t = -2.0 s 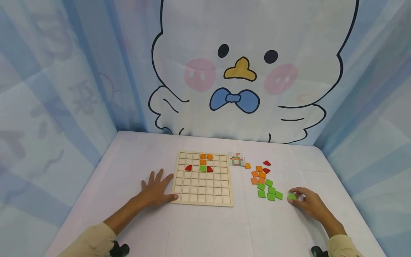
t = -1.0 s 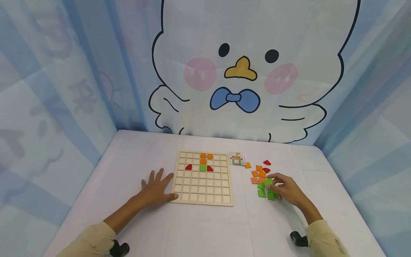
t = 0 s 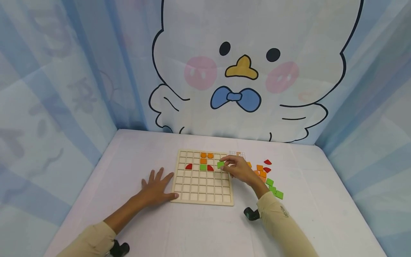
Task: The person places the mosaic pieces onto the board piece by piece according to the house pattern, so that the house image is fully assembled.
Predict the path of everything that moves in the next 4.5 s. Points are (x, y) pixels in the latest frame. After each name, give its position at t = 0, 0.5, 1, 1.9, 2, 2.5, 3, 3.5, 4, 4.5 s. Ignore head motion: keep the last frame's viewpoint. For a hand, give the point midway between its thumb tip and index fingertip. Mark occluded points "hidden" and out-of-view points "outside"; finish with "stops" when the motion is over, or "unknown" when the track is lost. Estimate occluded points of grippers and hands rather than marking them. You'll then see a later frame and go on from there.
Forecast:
green square tile: (221, 165) (203, 166) (197, 166) stops
right hand: (221, 164) (205, 165) (198, 166) (197, 166) (197, 167) (199, 166) (219, 160) (251, 162) (269, 166) (269, 169)

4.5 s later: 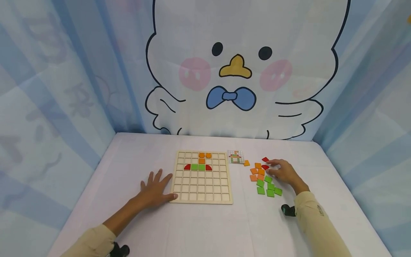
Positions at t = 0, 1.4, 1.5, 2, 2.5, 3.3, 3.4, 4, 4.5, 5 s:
red quarter-circle tile: (265, 167) (265, 167) (265, 167) (266, 165) (255, 163) (230, 170) (227, 171) (219, 172) stops
right hand: (267, 167) (264, 167) (264, 167) (263, 165) (253, 163) (228, 171) (226, 172) (217, 174) stops

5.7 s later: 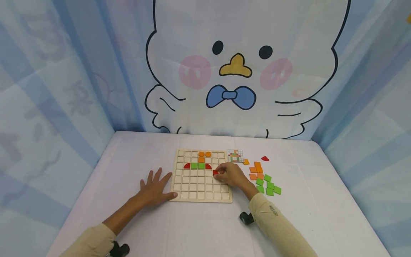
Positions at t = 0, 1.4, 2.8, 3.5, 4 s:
right hand: (216, 174) (253, 175) (252, 177) (252, 177) (247, 179)

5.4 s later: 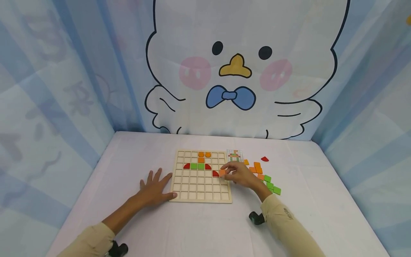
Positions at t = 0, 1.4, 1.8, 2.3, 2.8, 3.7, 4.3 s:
orange square tile: (222, 173) (208, 173) stops
right hand: (222, 173) (209, 173) (209, 174) (210, 174) (219, 170) (254, 168) (254, 168)

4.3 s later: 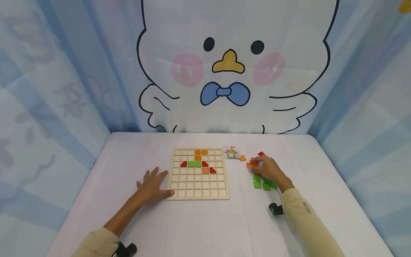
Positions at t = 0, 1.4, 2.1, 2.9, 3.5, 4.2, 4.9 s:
orange square tile: (249, 166) (248, 166) (245, 166) (227, 166) (212, 163) (202, 168) (198, 171)
right hand: (251, 164) (247, 165) (243, 167) (227, 166) (213, 163) (203, 169) (200, 170)

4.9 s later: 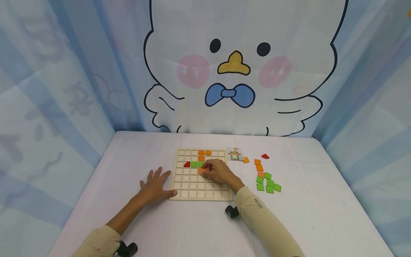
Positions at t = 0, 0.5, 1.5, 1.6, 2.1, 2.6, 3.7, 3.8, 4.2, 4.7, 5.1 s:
orange square tile: (261, 174) (261, 174) hidden hidden (261, 174) (261, 173) (261, 173) (261, 173) (254, 169) (239, 168) (230, 167)
right hand: (203, 171) (203, 171) (244, 166) (250, 168) (261, 173) (261, 173) (259, 172) (258, 171) (251, 169) (239, 169) (230, 167)

